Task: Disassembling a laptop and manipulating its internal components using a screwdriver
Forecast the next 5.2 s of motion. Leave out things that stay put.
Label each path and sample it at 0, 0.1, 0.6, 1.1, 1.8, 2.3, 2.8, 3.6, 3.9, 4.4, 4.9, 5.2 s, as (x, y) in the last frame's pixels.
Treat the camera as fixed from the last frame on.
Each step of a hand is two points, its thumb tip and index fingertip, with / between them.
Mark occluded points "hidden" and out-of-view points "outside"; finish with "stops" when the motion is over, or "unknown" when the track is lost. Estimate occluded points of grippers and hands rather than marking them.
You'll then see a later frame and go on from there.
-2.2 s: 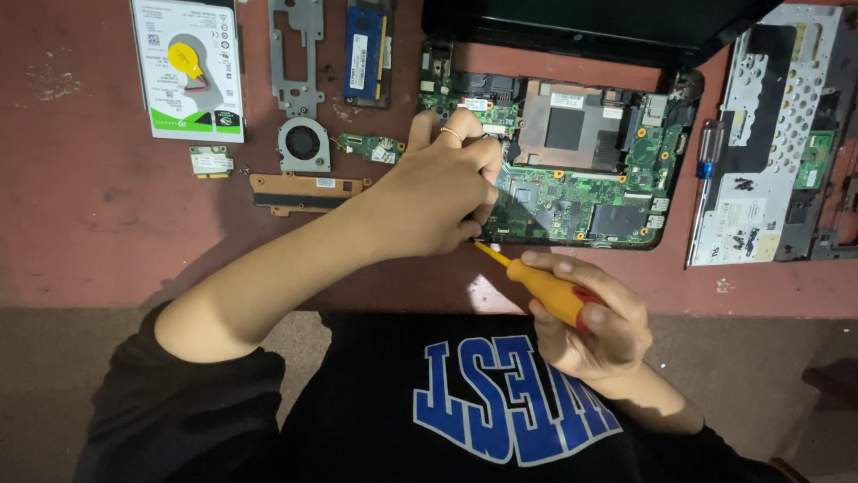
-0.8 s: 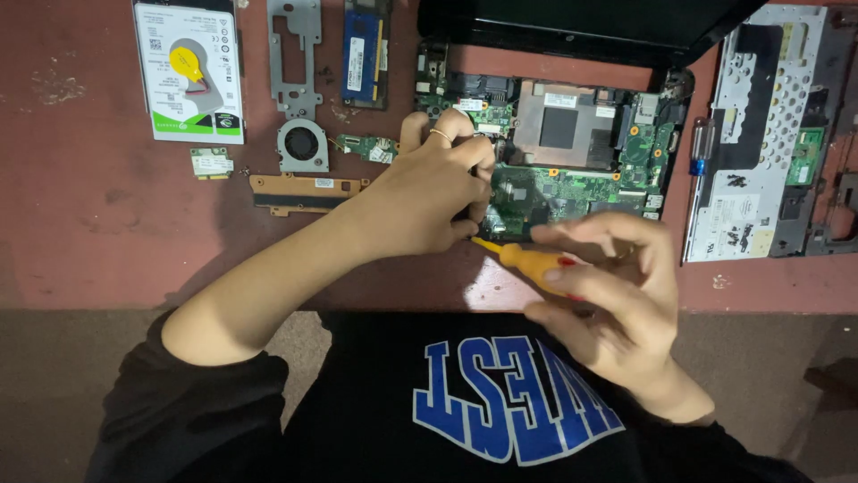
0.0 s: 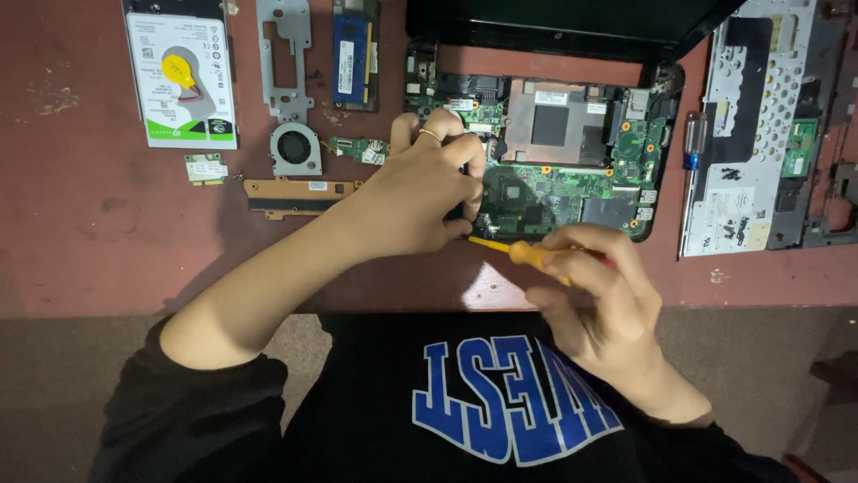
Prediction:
yellow screwdriver with red cap: (536, 256) (538, 261) (547, 270) (583, 276) (725, 218) (675, 198) stops
left hand: (463, 224)/(459, 221) (464, 222)/(459, 224) (464, 224)/(461, 227) (459, 243)/(475, 229) (547, 204)/(525, 211) (711, 203)/(694, 207) (761, 224)/(743, 234) (758, 238)/(771, 243) (729, 219)/(735, 225) (462, 181)/(475, 167) (451, 236)/(449, 228) (466, 237)/(463, 227)
right hand: (536, 287)/(554, 261) (545, 279)/(558, 263) (558, 287)/(609, 304) (601, 301)/(666, 314) (726, 196)/(785, 163) (682, 237)/(698, 215) (726, 247)/(735, 233) (762, 222)/(756, 212) (772, 228)/(771, 218) (669, 204)/(667, 191) (491, 221)/(493, 220) (493, 220)/(501, 221)

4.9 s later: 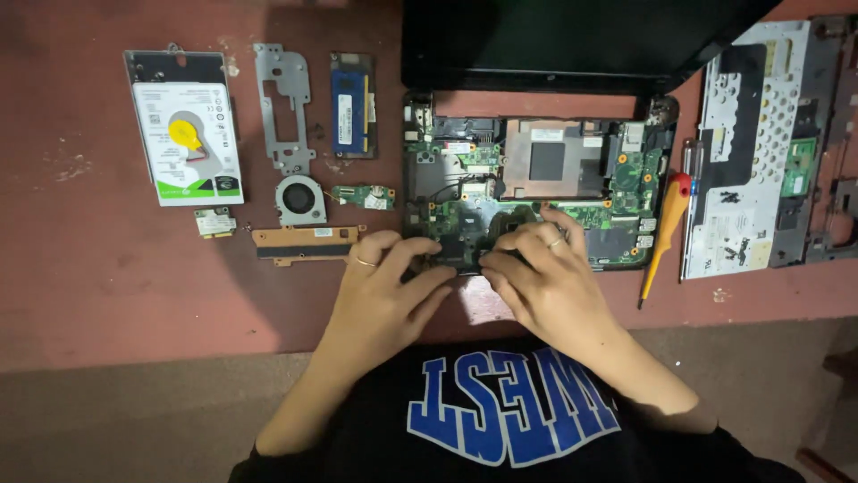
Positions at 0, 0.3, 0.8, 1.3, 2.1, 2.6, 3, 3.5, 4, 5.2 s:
left hand: (447, 281)/(445, 274) (462, 281)/(458, 273) (573, 267)/(571, 255) (611, 252)/(611, 243) (629, 268)/(620, 197) (544, 338)/(516, 221) (338, 149)/(338, 105) (423, 177)/(413, 160) (440, 188)/(423, 152) (418, 163)/(419, 120)
right hand: (485, 266)/(487, 264) (487, 266)/(496, 265) (808, 262)/(791, 263) (773, 266)/(769, 257) (807, 309)/(813, 300) (797, 315)/(839, 228) (788, 229)/(836, 176) (528, 179)/(519, 167) (499, 187)/(497, 157) (506, 208)/(505, 173)

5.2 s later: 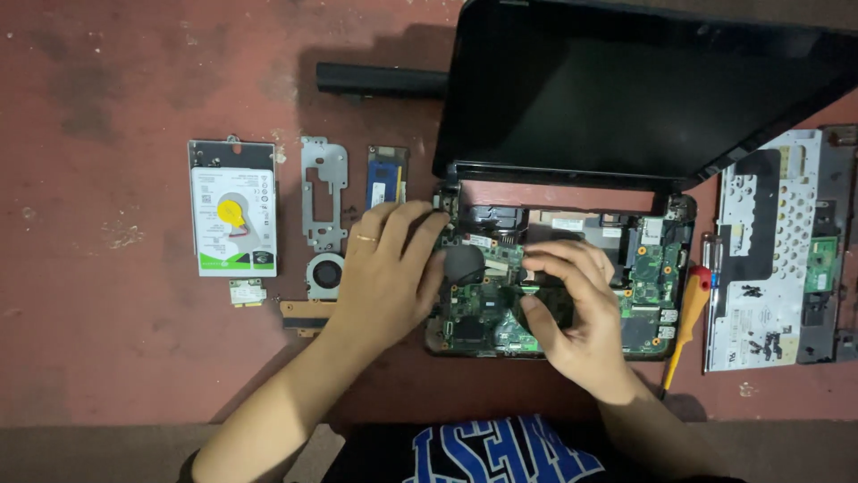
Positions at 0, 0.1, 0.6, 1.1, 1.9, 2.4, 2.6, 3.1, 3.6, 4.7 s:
green circuit board with white connectors and wires: (489, 250) (486, 247) (478, 244) (489, 283) (497, 291) (490, 291) (487, 294) (499, 240) (491, 246) (481, 244)
left hand: (442, 249)/(445, 211) (443, 248)/(444, 210) (446, 257)/(434, 213) (447, 270)/(448, 256) (468, 323)/(457, 295) (450, 286)/(440, 274) (445, 277)/(435, 261) (423, 259)/(428, 241) (424, 251)/(424, 225) (431, 251)/(439, 219)
right hand: (526, 296)/(526, 263) (524, 297)/(524, 262) (509, 295)/(509, 258) (533, 310)/(516, 307) (552, 294)/(532, 299) (540, 311)/(525, 278) (528, 323)/(504, 285) (524, 272)/(524, 254) (545, 260)/(529, 238) (527, 242)/(510, 225)

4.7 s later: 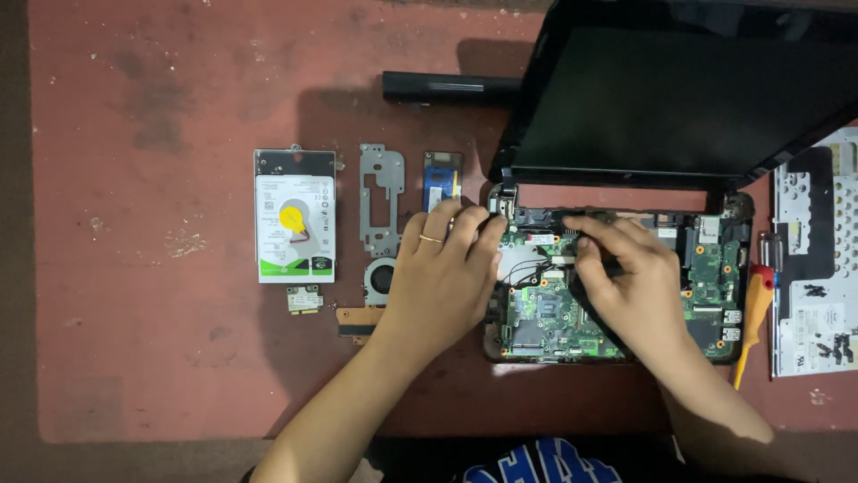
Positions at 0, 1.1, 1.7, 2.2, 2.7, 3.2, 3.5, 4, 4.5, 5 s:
left hand: (494, 251)/(503, 217) (499, 251)/(509, 222) (500, 250)/(504, 208) (497, 246)/(510, 221) (497, 249)/(512, 228) (504, 258)/(515, 242) (504, 264)/(521, 244) (492, 272)/(517, 241) (496, 268)/(519, 240) (506, 265)/(523, 237)
right hand: (587, 241)/(569, 224) (553, 264)/(562, 226) (548, 264)/(568, 221) (547, 260)/(561, 230) (550, 261)/(562, 229) (564, 258)/(572, 220) (566, 261)/(570, 227) (610, 271)/(594, 253) (574, 299)/(568, 252) (584, 288)/(571, 261)

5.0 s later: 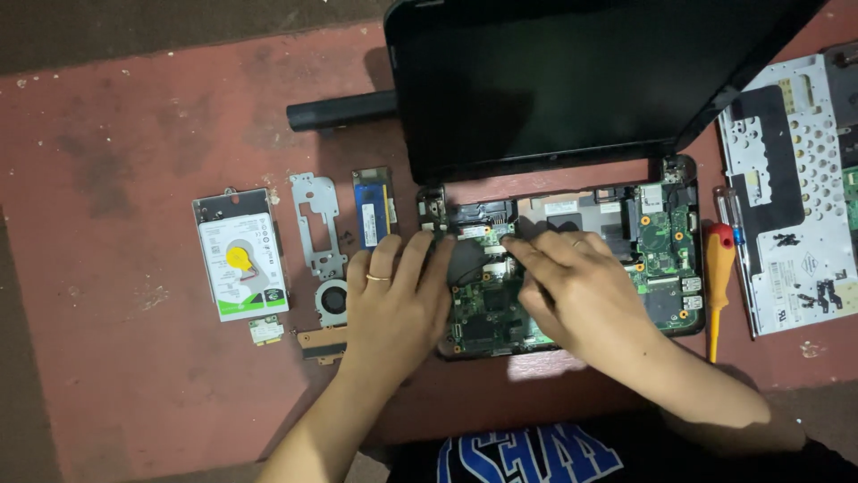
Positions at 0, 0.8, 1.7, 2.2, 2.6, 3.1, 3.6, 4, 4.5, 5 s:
left hand: (436, 270)/(449, 240) (427, 264)/(445, 229) (435, 264)/(480, 242) (453, 288)/(482, 264) (420, 274)/(442, 252) (466, 294)/(450, 274) (454, 267)/(451, 264) (465, 262)/(466, 260) (480, 279)/(480, 272) (472, 270)/(474, 266)
right hand: (527, 278)/(512, 253) (524, 265)/(516, 238) (529, 278)/(507, 258) (524, 276)/(507, 240) (561, 257)/(534, 238) (551, 263)/(528, 243) (539, 260)/(521, 241) (506, 283)/(494, 249) (493, 282)/(488, 272) (492, 273)/(488, 268)

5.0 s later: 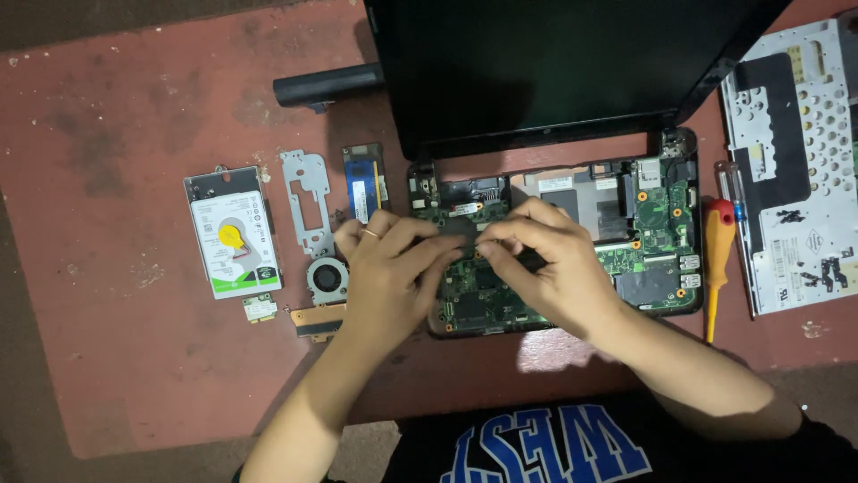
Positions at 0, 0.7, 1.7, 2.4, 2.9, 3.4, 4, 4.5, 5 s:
small green circuit board with white label: hidden hidden (395, 269) (395, 269) (395, 269) (392, 267) (446, 282) (461, 287) (478, 279)
left hand: (461, 245)/(463, 241) (449, 255)/(449, 259) (366, 292)/(402, 258) (360, 247)/(369, 230) (383, 300)/(382, 252) (393, 280)/(380, 247) (439, 290)/(430, 269) (462, 294)/(455, 269) (461, 314)/(448, 289)
right hand: (483, 250)/(478, 244) (475, 246)/(472, 241) (642, 199)/(634, 184) (552, 249)/(538, 237) (521, 250)/(504, 247) (489, 280)/(475, 277) (479, 283)/(463, 274) (483, 288)/(469, 270) (508, 263)/(499, 242)

